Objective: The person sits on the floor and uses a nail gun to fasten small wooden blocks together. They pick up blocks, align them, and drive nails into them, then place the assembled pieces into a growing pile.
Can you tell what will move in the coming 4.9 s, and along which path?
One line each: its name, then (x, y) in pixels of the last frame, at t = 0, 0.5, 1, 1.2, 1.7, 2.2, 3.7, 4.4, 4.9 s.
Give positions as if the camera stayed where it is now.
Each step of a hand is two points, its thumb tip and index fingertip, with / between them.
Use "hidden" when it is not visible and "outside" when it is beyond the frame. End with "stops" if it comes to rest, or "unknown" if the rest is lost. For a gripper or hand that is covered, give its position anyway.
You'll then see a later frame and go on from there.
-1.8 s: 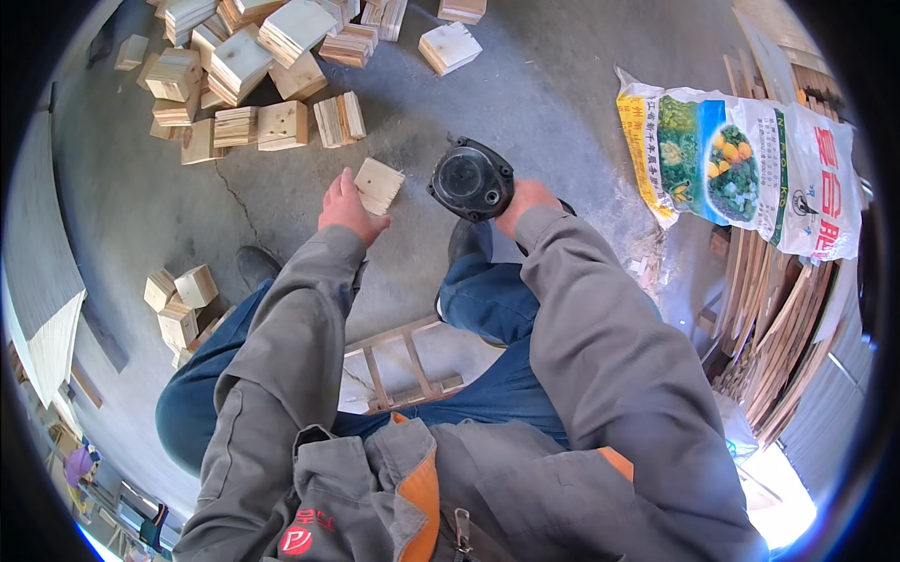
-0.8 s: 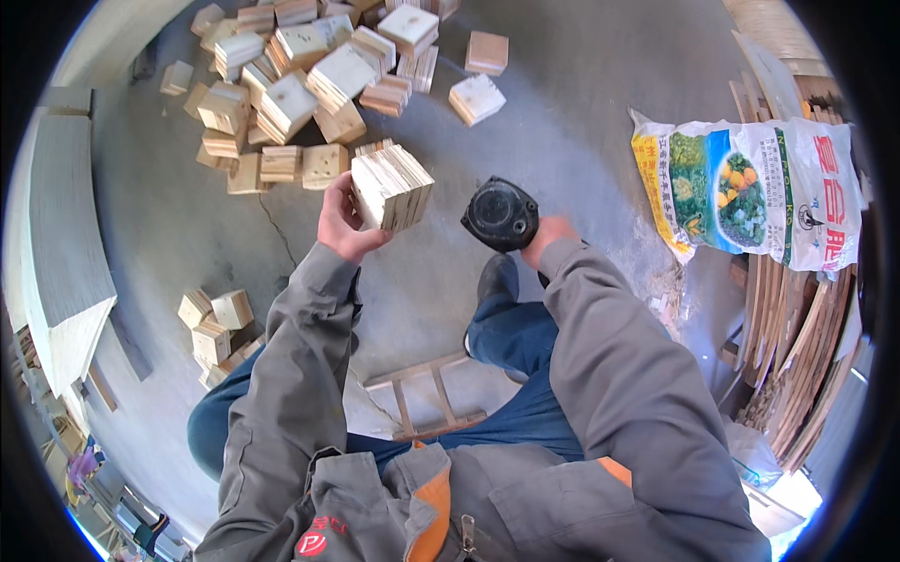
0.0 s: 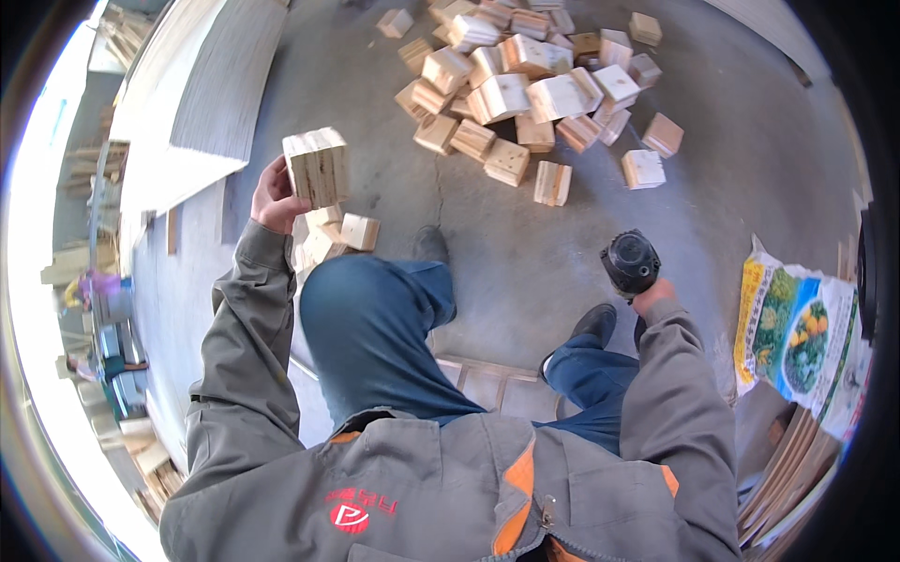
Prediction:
black and yellow nail gun: (631, 264) (638, 268) (653, 275) (652, 274) (645, 271) (647, 274) (633, 273) (634, 271) (625, 271)
layered plywood block: (316, 167) (299, 311) (325, 335) (326, 324) (331, 324) (339, 325) hidden hidden hidden
left hand: (301, 205)/(304, 153) (309, 320)/(303, 318) (335, 342)/(316, 340) (327, 335)/(301, 333) (331, 332)/(312, 330) (329, 320)/(321, 313) (313, 272)/(309, 277) (320, 217)/(298, 203) (373, 181)/(367, 155)
right hand: (638, 296)/(644, 292) (647, 302)/(652, 296) (658, 309)/(661, 300) (658, 310)/(662, 302) (650, 306)/(654, 296) (651, 310)/(654, 297) (643, 305)/(647, 298) stops

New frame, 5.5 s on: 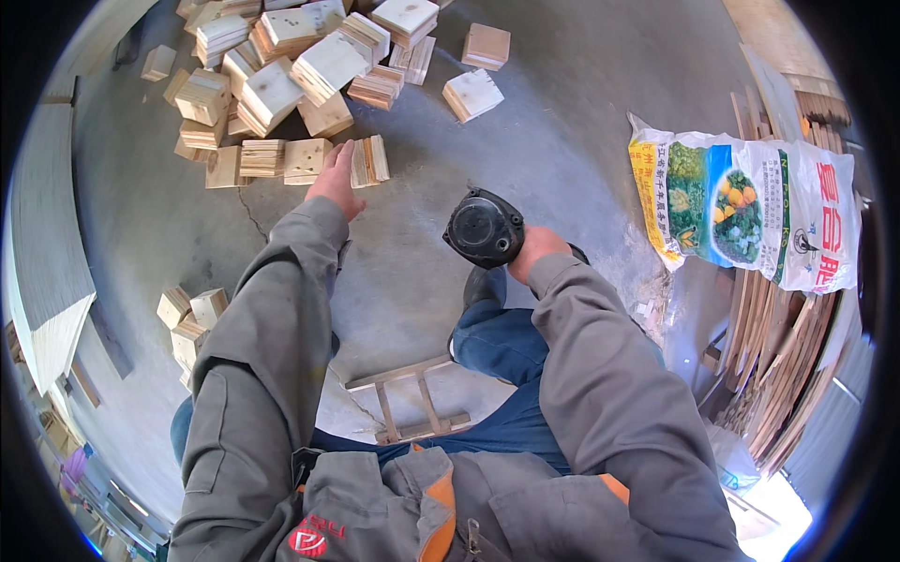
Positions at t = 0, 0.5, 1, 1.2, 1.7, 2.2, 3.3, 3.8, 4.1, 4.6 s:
black and yellow nail gun: (485, 229) (490, 225) (495, 220) (494, 220) (496, 217) (497, 212) (504, 184) (447, 178) (488, 153) (525, 214)
layered plywood block: (367, 162) (369, 162) (390, 186) (399, 180) (402, 188) (397, 196) stops
left hand: (361, 201)/(348, 141) (353, 185)/(351, 142) (382, 210)/(383, 163) (397, 223)/(397, 162) (389, 218)/(380, 169) (339, 219)/(316, 183) (252, 274)/(216, 214) (227, 281)/(192, 224) (230, 281)/(197, 225) (251, 277)/(224, 215)
right hand: (520, 255)/(519, 244) (520, 254)/(522, 242) (522, 252)/(524, 241) (522, 252)/(524, 242) (524, 251)/(526, 241) (526, 246)/(529, 239) (511, 241)/(498, 198) (465, 227)/(459, 188) (490, 211)/(484, 186) (540, 254)/(545, 242)

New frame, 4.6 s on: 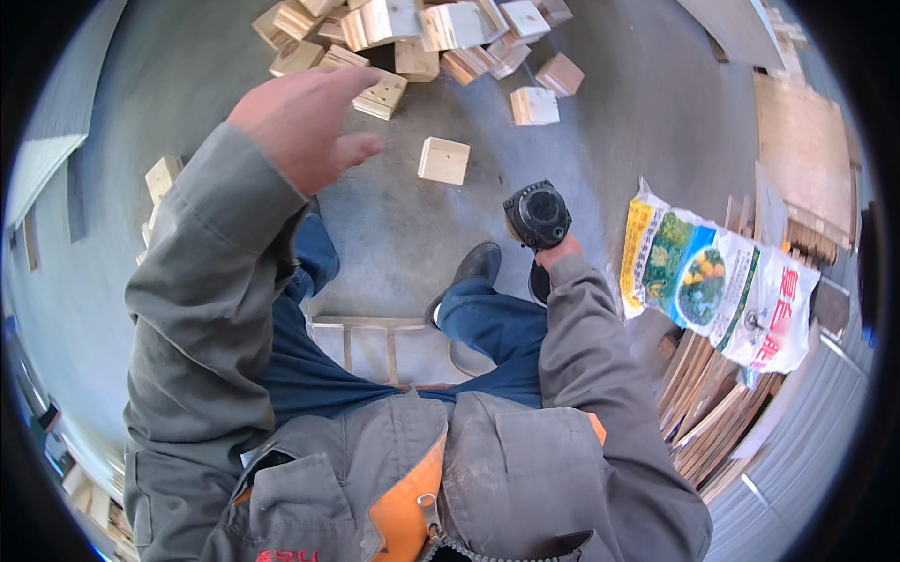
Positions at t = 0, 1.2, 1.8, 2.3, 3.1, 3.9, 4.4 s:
black and yellow nail gun: (537, 218) (529, 220) (526, 214) (526, 212) (526, 201) (549, 187) (521, 157)
layered plywood block: (443, 160) (453, 161) (450, 131) (436, 157) (446, 154) stops
left hand: (366, 139)/(372, 76) (428, 178)/(451, 151) (436, 157)/(432, 115) (423, 160)/(414, 170) (413, 101)/(412, 95) (375, 96)/(373, 44) (354, 97)/(351, 45)
right hand: (539, 254)/(544, 247) (540, 250)/(537, 245) (542, 247)/(540, 241) (541, 243)/(540, 237) (531, 242)/(535, 240) (541, 231)/(542, 214) (515, 209)/(511, 183)

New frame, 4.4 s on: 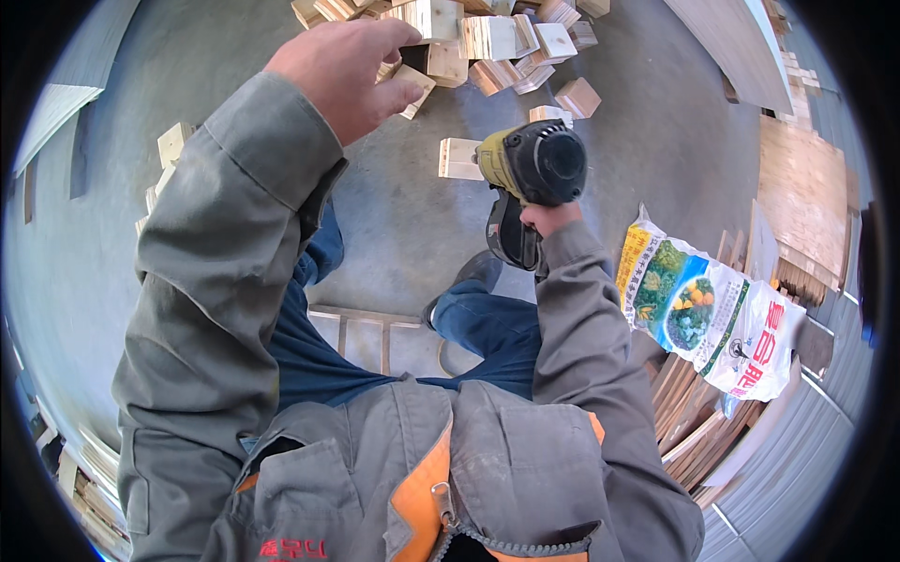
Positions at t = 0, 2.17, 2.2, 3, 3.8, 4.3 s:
black and yellow nail gun: (534, 169) (546, 237) (546, 235) (542, 226) (535, 225) (533, 225)
layered plywood block: (458, 159) (441, 159) (431, 157) (262, 162) hidden hidden
left hand: (405, 85)/(408, 36) (418, 177)/(437, 143) (404, 176)/(423, 139) (239, 193)/(265, 148) (345, 117)/(364, 82) (395, 90)/(415, 71)
right hand: (524, 217)/(522, 193) (547, 271)/(548, 265) (547, 271)/(547, 265) (546, 264)/(549, 259) stops

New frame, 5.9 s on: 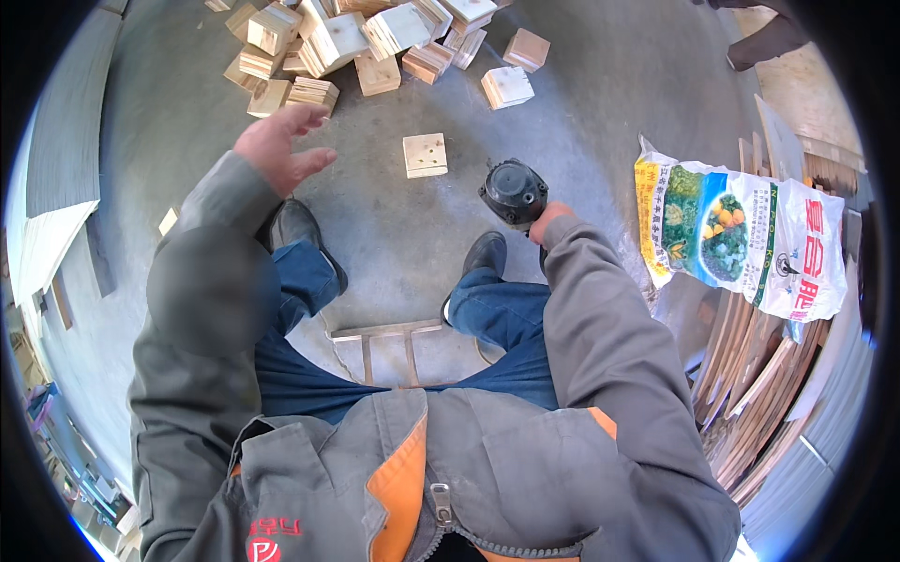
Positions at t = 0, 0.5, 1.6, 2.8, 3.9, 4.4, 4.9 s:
black and yellow nail gun: (513, 194) (526, 181) (519, 134) (541, 200) (539, 192) (534, 192) (543, 193)
left hand: (326, 157)/(318, 115) (287, 117)/(274, 67) (267, 133)/(252, 88) (434, 197)/(435, 164) (396, 159)/(381, 155) (370, 161)/(357, 160) (300, 133)/(308, 89)
right hand: (537, 233)/(542, 228) (538, 229)/(540, 216) (523, 186)/(515, 158) (549, 236)/(549, 230) (550, 231)/(551, 226) (547, 231)/(548, 224) (547, 236)/(549, 235)

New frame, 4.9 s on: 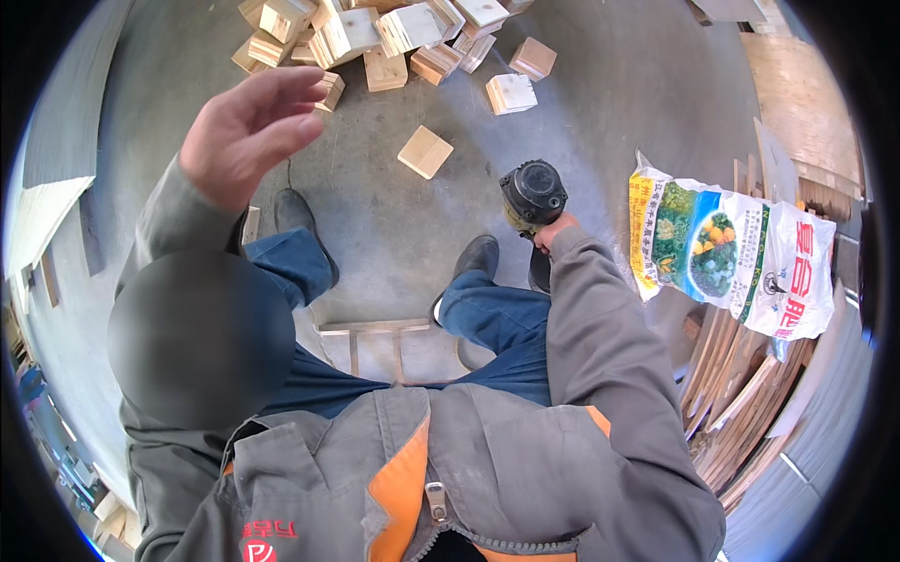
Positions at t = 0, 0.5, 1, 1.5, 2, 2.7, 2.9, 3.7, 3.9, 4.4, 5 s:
black and yellow nail gun: (533, 197) (520, 176) (486, 141) (527, 135) (524, 199) (499, 202) (499, 201) (507, 190) (504, 190) (523, 188) (526, 190)
plywood block with dark nail holes: (425, 152) (425, 152) (425, 152) (425, 152) (425, 152) (405, 144) (405, 145) (192, 164) (170, 225) (184, 313) (199, 269)
left hand: (305, 120)/(315, 78) (293, 162)/(289, 108) (271, 173)/(268, 120) (274, 177)/(272, 123) (298, 181)/(298, 138) (385, 177)/(385, 123) (387, 168)/(389, 122) (183, 161)/(179, 145) (165, 228)/(153, 211) (189, 315)/(169, 305) (203, 277)/(183, 267)
right hand: (535, 239)/(537, 238) (521, 224)/(523, 207) (482, 196)/(476, 158) (510, 187)/(512, 153) (524, 236)/(528, 229) (513, 229)/(518, 222) (511, 227)/(517, 223) (521, 223)/(521, 215) (521, 221)/(523, 214) (533, 226)/(535, 211) (534, 229)/(536, 215)

